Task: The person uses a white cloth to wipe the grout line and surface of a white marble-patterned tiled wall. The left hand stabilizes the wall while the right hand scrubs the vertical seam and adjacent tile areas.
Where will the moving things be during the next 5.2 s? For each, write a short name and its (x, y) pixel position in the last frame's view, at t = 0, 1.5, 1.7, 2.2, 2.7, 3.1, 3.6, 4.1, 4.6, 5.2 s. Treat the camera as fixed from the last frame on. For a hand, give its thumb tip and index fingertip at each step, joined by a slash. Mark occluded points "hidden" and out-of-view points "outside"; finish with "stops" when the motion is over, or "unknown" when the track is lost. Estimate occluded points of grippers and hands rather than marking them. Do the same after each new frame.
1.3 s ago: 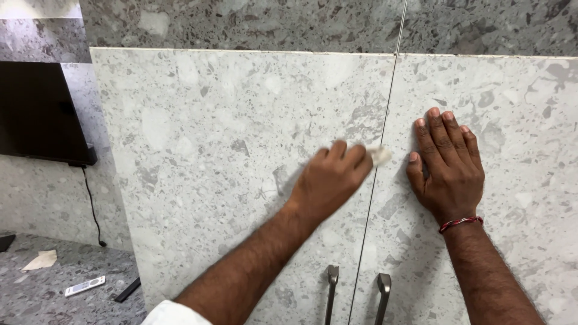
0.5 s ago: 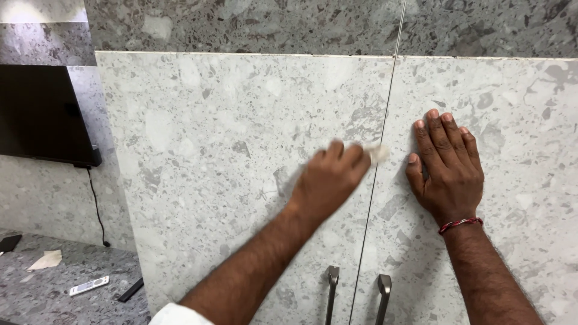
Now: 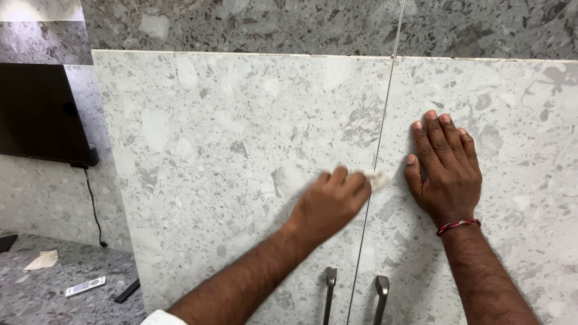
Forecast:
small white cloth: (377, 181) (380, 160) (373, 196) (379, 130) (375, 139) (372, 185) (376, 130) (388, 130) (390, 186) (377, 184)
left hand: (351, 186)/(361, 176) (348, 170)/(361, 157) (351, 205)/(353, 199) (350, 145)/(360, 133) (347, 153)/(360, 140) (351, 193)/(357, 185) (350, 140)/(360, 129) (369, 144)/(369, 138) (365, 195)/(371, 186) (355, 197)/(360, 188)

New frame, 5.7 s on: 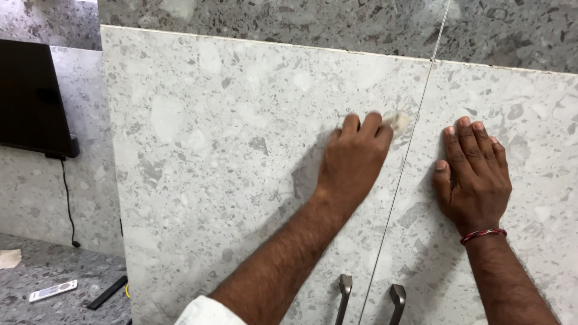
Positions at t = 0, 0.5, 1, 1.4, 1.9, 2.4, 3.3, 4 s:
small white cloth: (397, 122) (406, 170) (404, 201) (415, 132) (408, 184) (404, 172) (402, 202) (401, 195)
left hand: (375, 142)/(380, 129) (381, 181)/(389, 172) (380, 207)/(383, 203) (389, 145)/(391, 139) (385, 193)/(389, 184) (373, 182)/(385, 170) (377, 211)/(384, 203) (379, 202)/(378, 197)

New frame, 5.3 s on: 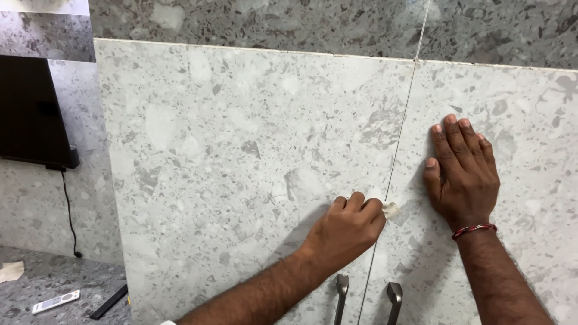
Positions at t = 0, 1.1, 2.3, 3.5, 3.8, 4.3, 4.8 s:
small white cloth: (389, 209) (395, 143) (379, 199) (388, 203) (389, 188) (384, 229) (392, 172)
left hand: (365, 220)/(366, 216) (367, 161)/(375, 149) (353, 213)/(360, 203) (358, 210)/(368, 198) (360, 194)/(371, 183) (363, 239)/(365, 231) (359, 183)/(375, 169)

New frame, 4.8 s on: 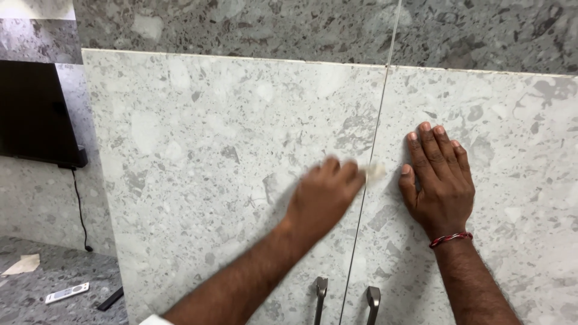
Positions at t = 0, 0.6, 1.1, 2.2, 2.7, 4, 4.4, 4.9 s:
small white cloth: (374, 172) (369, 148) (369, 161) (335, 181) (307, 180) (266, 129) (233, 129) (291, 133)
left hand: (342, 182)/(356, 168) (341, 159)/(351, 149) (342, 169)/(351, 160) (311, 194)/(323, 180) (286, 190)/(297, 176) (258, 146)/(256, 135) (227, 142)/(223, 132) (278, 151)/(281, 138)
right hand: (410, 161)/(411, 133) (409, 161)/(411, 132) (410, 163)/(410, 134) (361, 174)/(383, 139) (314, 143)/(336, 108) (322, 148)/(340, 113) stops

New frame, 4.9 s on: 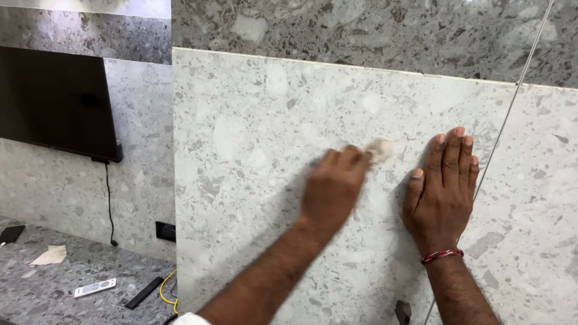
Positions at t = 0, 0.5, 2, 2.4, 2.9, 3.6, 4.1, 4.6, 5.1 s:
small white cloth: (377, 151) (303, 139) (397, 159) (289, 148) (402, 159) (316, 145) (381, 168) (312, 148) (389, 170)
left hand: (360, 168)/(366, 154) (298, 152)/(294, 142) (379, 176)/(384, 162) (283, 163)/(281, 150) (382, 177)/(387, 166) (307, 158)/(302, 150) (362, 183)/(367, 172) (308, 164)/(303, 155) (372, 184)/(378, 172)

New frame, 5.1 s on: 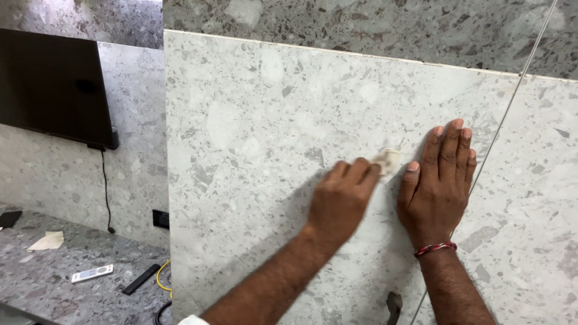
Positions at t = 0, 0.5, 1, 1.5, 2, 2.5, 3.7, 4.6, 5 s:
small white cloth: (385, 162) (291, 144) (389, 164) (297, 143) (400, 163) (293, 142) (334, 145) (288, 144) (392, 148)
left hand: (366, 176)/(373, 165) (286, 159)/(284, 149) (369, 179)/(373, 169) (292, 157)/(289, 146) (379, 178)/(382, 173) (289, 158)/(286, 147) (324, 161)/(324, 151) (283, 160)/(281, 149) (372, 169)/(379, 153)

